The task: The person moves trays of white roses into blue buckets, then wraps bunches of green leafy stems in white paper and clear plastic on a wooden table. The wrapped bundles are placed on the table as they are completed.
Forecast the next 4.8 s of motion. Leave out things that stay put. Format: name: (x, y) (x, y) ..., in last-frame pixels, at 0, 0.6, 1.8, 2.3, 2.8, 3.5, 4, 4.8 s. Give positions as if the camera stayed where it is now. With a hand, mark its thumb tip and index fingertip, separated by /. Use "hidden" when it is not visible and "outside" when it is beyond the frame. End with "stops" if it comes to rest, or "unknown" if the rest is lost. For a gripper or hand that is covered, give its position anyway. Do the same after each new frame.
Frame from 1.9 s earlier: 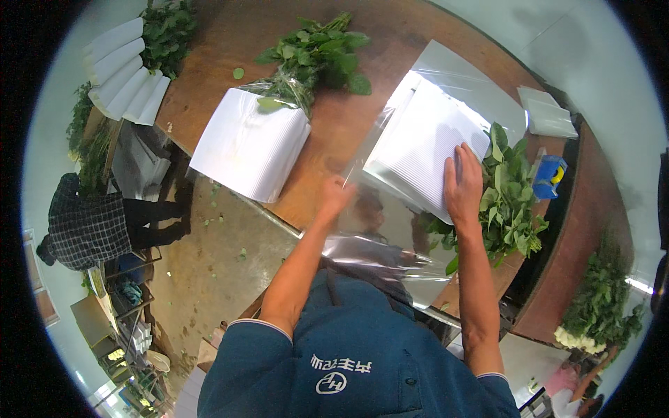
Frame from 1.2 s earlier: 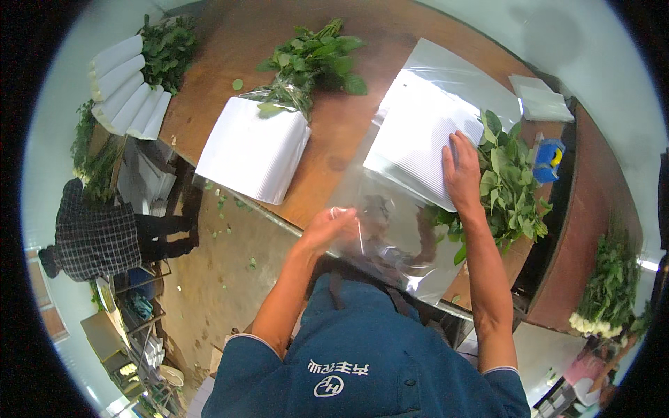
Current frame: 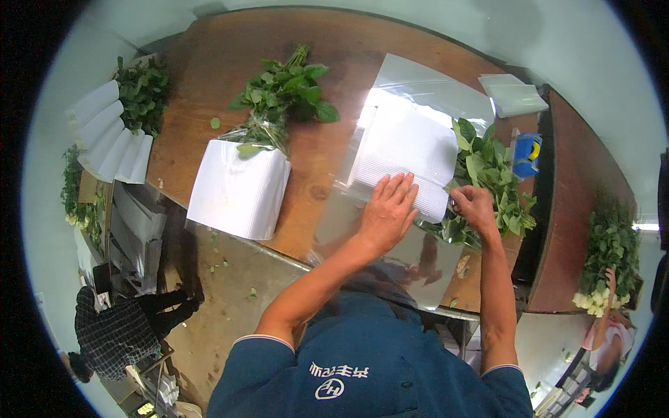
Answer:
large clear plastic wrapping sheet: (408, 162) (432, 150) (419, 141) (415, 148) (411, 149) (419, 133) (424, 125) (425, 132)
left hand: (414, 212)/(415, 189) (401, 206)/(404, 183) (416, 204)/(415, 182) (395, 224)/(397, 213) (343, 192)/(342, 192) (394, 95)/(392, 93) (412, 68)/(409, 71) (378, 114)/(383, 109)
right hand: (453, 193)/(452, 197) (537, 169)/(536, 172) (422, 166)/(426, 165) (435, 148)/(448, 159) (437, 146)/(448, 131) (434, 150)/(446, 134) (434, 149)/(445, 133) (465, 144)/(461, 138)

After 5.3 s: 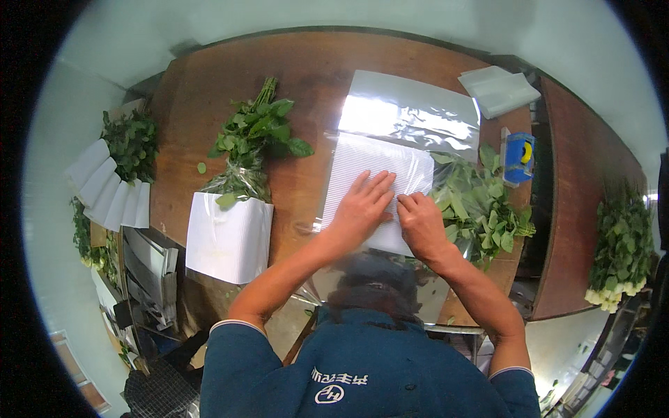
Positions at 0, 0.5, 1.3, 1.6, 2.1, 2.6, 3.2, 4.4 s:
leafy rose bunch in white corrugated paper: (418, 199) (419, 201) (436, 195) (436, 197) (427, 201) (421, 205) (421, 205) (430, 199)
large clear plastic wrapping sheet: (395, 188) (400, 195) (407, 194) (406, 195) (401, 198) (403, 197) (399, 202) (398, 197)
left hand: (386, 213)/(392, 192) (386, 210)/(391, 191) (377, 213)/(384, 194) (377, 214)/(382, 196) (381, 214)/(387, 196) (385, 213)/(391, 196) (387, 214)/(398, 198) (345, 220)/(353, 190)
right hand: (405, 217)/(401, 206) (448, 192)/(443, 184) (521, 158)/(526, 162) (526, 178)/(528, 175) (519, 205)/(523, 212) (396, 200)/(394, 213) (394, 216)/(398, 221) (523, 161)/(526, 161)

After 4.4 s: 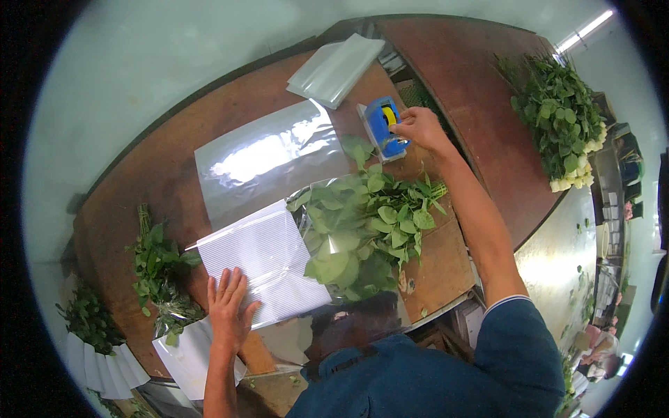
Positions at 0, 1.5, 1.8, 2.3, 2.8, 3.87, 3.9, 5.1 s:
leafy rose bunch in white corrugated paper: (308, 246) (279, 284) (278, 290) (287, 287) (299, 273) (314, 253) stops
large clear plastic wrapping sheet: (287, 254) (256, 287) (256, 294) (267, 291) (279, 276) (291, 266) stops
left hand: (257, 304)/(243, 278) (250, 298)/(238, 270) (251, 296)/(242, 270) (244, 270)/(229, 244) (264, 297)/(248, 275) (336, 244)/(333, 241) (337, 245)/(334, 241) (349, 247)/(346, 239)
right hand: (393, 128)/(400, 123) (243, 277)/(250, 281) (251, 292)/(256, 290) (258, 301)/(276, 301) (368, 249)/(380, 229) (360, 245)/(364, 239) (359, 243)/(364, 238) (358, 238)/(351, 230)

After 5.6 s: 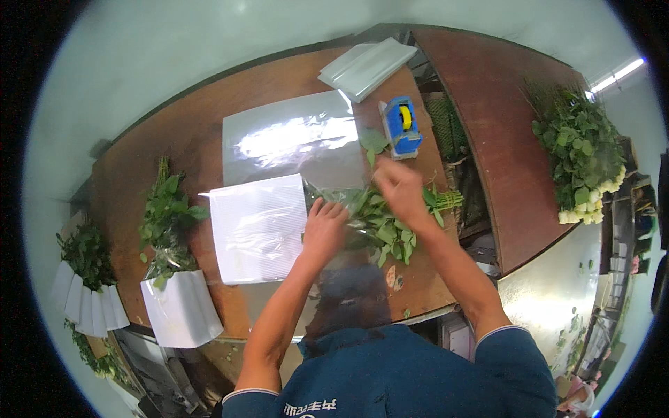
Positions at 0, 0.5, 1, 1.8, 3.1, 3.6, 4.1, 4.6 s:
large clear plastic wrapping sheet: (282, 226) (281, 224) (279, 223) (278, 230) (305, 207) (305, 207) (305, 207) (305, 216)
long strip of clear tape: hidden hidden hidden hidden (420, 175) (416, 189) (343, 168) (358, 187)
left hand: (344, 230)/(346, 211) (346, 229)/(347, 213) (346, 226)/(347, 213) (346, 222)/(348, 205) (359, 197)/(350, 175) (409, 153)/(403, 155) (332, 169)/(323, 172) (335, 215)/(345, 196)
right hand: (379, 175)/(380, 172) (405, 127)/(415, 120) (427, 165)/(432, 170) (350, 215)/(350, 226) (428, 196)/(431, 194) (431, 233)/(433, 228) (364, 161)/(364, 157) (371, 176)/(372, 171)

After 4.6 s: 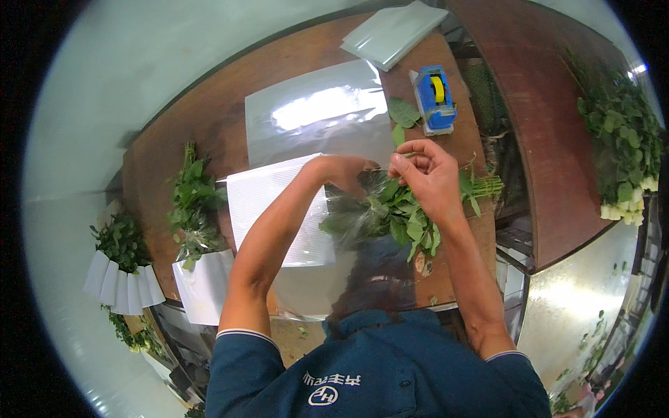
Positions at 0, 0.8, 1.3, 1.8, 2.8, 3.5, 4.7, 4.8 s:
leafy rose bunch in white corrugated paper: (340, 207) (345, 199) (343, 201) (344, 201) (344, 196) (318, 185) (211, 296) (201, 295)
large clear plastic wrapping sheet: (311, 211) (304, 206) (302, 215) (304, 211) (306, 204) (269, 204) (218, 330) (210, 327)
left hand: (362, 195)/(374, 174) (362, 187)/(364, 172) (353, 201)/(353, 196) (364, 223)/(358, 215) (392, 208)/(393, 168) (339, 234)/(326, 190) (203, 334)/(196, 316) (192, 332)/(189, 315)
right hand: (395, 159)/(397, 152) (375, 230)/(375, 228) (375, 229)/(378, 226) (371, 230)/(372, 224) (377, 232)/(385, 225) (381, 205)/(388, 194) (203, 241)/(213, 237) (187, 239)/(197, 238)

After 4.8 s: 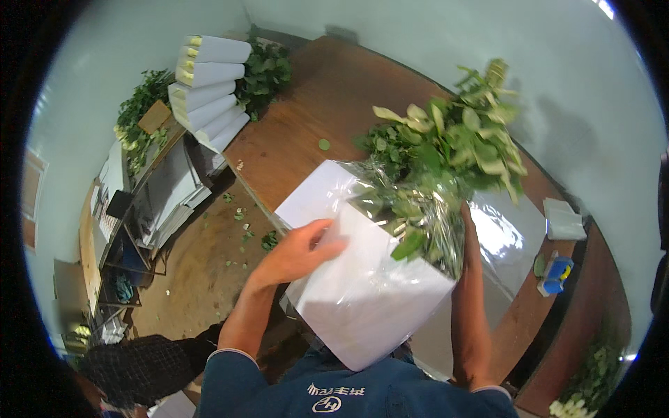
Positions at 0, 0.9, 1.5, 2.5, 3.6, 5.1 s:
leafy rose bunch in white corrugated paper: (408, 235) (355, 170) stops
large clear plastic wrapping sheet: (382, 266) (344, 180) stops
stack of small clear plastic sleeves: (563, 219) (563, 219) (563, 219) (581, 189) (490, 227) (486, 224)
left hand: (343, 246)/(339, 225) (260, 152)/(265, 151) (289, 154)/(279, 140) (245, 159)/(247, 157) (402, 247)/(405, 242) (444, 246)/(444, 246)
right hand: (463, 198)/(440, 198) (456, 219)/(446, 225) (552, 227)/(557, 224) (587, 191)/(585, 182) (506, 272)/(509, 274) (496, 267)/(496, 259)

